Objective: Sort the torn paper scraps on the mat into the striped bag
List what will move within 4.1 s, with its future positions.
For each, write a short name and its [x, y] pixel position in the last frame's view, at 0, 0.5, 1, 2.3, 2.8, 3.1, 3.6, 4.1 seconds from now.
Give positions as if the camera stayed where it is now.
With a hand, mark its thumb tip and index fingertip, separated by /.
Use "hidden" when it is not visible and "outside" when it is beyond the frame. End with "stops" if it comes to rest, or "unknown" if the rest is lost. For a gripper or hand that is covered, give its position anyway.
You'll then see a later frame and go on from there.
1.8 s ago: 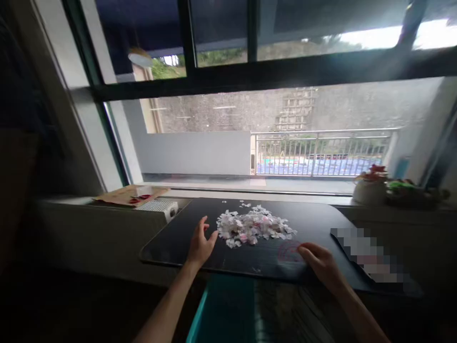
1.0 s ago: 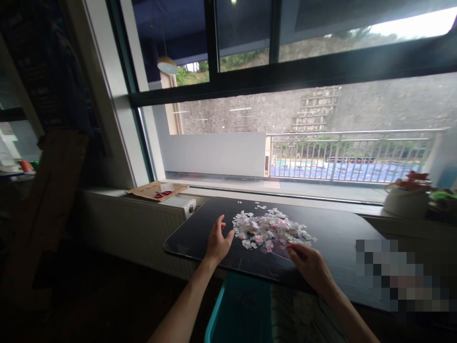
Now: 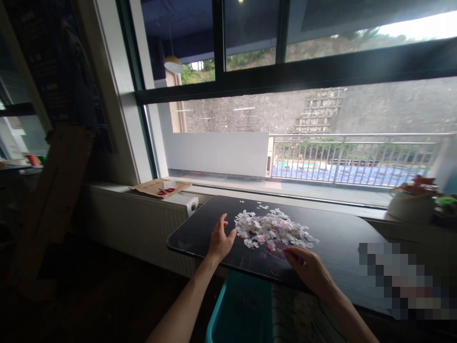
pink transparent protractor: [277, 251] [271, 258] [270, 265] [285, 242] [283, 242] [276, 245] [283, 248] [282, 248]
right hand: [287, 253]/[282, 254] [280, 261]/[278, 267] [280, 265]/[278, 271] [291, 248]/[288, 245] [290, 247]/[285, 244] [287, 250]/[282, 248] [292, 251]/[286, 249] [292, 252]/[286, 250]

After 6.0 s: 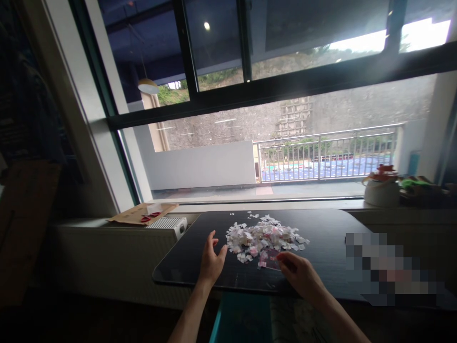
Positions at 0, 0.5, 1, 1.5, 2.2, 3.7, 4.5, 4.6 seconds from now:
pink transparent protractor: [272, 260] [270, 265] [276, 257] [274, 258] [272, 260] [263, 278] [279, 251] [280, 251]
left hand: [224, 245]/[215, 232] [224, 245]/[214, 232] [224, 245]/[214, 232] [224, 245]/[215, 232] [224, 245]/[215, 232] [228, 249]/[229, 244] [268, 265]/[264, 267] [267, 264]/[264, 266]
right hand: [281, 263]/[276, 262] [281, 266]/[276, 266] [283, 260]/[279, 259] [282, 260]/[278, 259] [280, 263]/[277, 263] [275, 280]/[270, 283] [290, 256]/[285, 254] [290, 255]/[286, 254]

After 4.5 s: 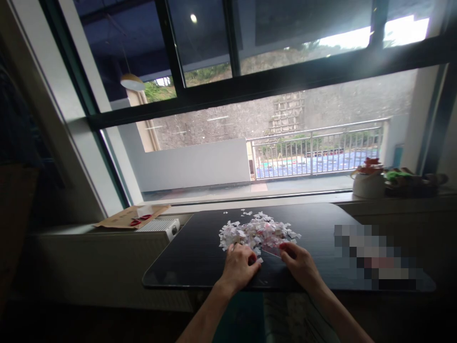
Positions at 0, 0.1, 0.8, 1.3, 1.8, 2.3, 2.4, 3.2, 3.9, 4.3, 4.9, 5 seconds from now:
pink transparent protractor: [272, 248] [273, 248] [270, 251] [271, 253] [276, 249] [276, 249] [276, 248] [276, 248] [280, 256] [285, 260] [301, 270] [302, 274]
white paper scrap: [260, 260] [261, 261] [257, 253] [261, 259] [263, 259] [264, 259] [264, 259] [260, 259] [268, 263] [273, 268] [290, 283] [291, 285]
left hand: [261, 263]/[257, 265] [260, 261]/[257, 264] [256, 253]/[255, 258] [250, 256]/[252, 258] [261, 258]/[263, 259] [263, 256]/[262, 259] [265, 260]/[263, 262] [261, 248]/[264, 245] [213, 252]/[215, 246] [214, 252]/[215, 245] stops
right hand: [282, 252]/[278, 250] [283, 252]/[278, 250] [278, 253]/[274, 252] [281, 256]/[275, 255] [285, 250]/[282, 251] [286, 251]/[282, 251] [286, 250]/[282, 250] [286, 250]/[282, 250] [288, 255]/[286, 258] [294, 257]/[291, 261] [315, 272]/[310, 272] [316, 276]/[312, 276]

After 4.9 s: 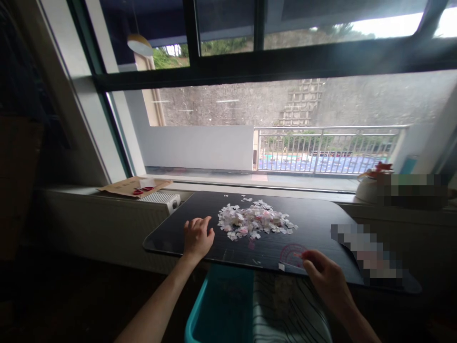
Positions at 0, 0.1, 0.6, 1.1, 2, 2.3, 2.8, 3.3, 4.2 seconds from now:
pink transparent protractor: [293, 257] [294, 260] [283, 245] [283, 244] [289, 254] [291, 255] [290, 254] [293, 256] [293, 259]
white paper scrap: [281, 267] [282, 268] [276, 259] [272, 250] [276, 259] [277, 259] [277, 260] [280, 261] [282, 268]
left hand: [210, 229]/[212, 219] [211, 229]/[212, 220] [211, 229]/[213, 220] [211, 229]/[212, 220] [210, 230]/[212, 222] [210, 229]/[213, 222] [262, 258]/[274, 253] [267, 263]/[274, 260] [200, 225]/[198, 215]
right hand: [307, 261]/[302, 260] [307, 264]/[303, 263] [296, 252]/[291, 250] [291, 248]/[287, 248] [300, 259]/[296, 258] [302, 259]/[298, 260] [301, 258]/[297, 259] [303, 259]/[299, 260] [306, 262]/[301, 263]

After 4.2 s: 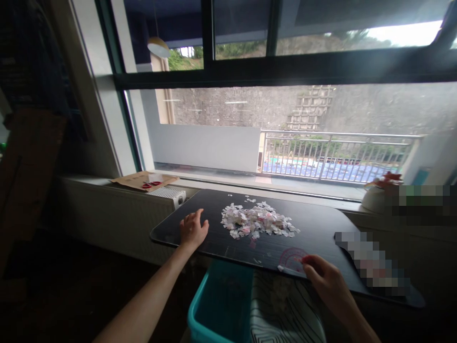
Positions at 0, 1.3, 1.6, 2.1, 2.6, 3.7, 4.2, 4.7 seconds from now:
pink transparent protractor: [292, 260] [265, 265] [265, 262] [260, 247] [253, 255] [260, 243] [258, 246] [244, 261]
right hand: [305, 264]/[300, 264] [275, 273]/[271, 273] [274, 271]/[270, 272] [272, 255]/[267, 252] [265, 257]/[262, 260] [270, 248]/[266, 248] [267, 250]/[264, 251] [254, 263]/[253, 270]

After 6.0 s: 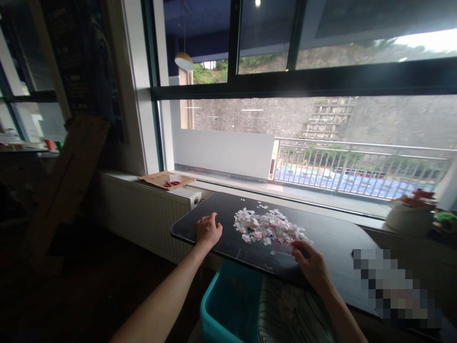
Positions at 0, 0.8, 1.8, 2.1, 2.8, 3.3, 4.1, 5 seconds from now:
right hand: [295, 251]/[290, 245] [287, 255]/[283, 256] [289, 249]/[286, 248] [285, 252]/[281, 253] [285, 251]/[282, 251] [287, 252]/[283, 252] [293, 252]/[289, 251] [291, 253]/[287, 253]

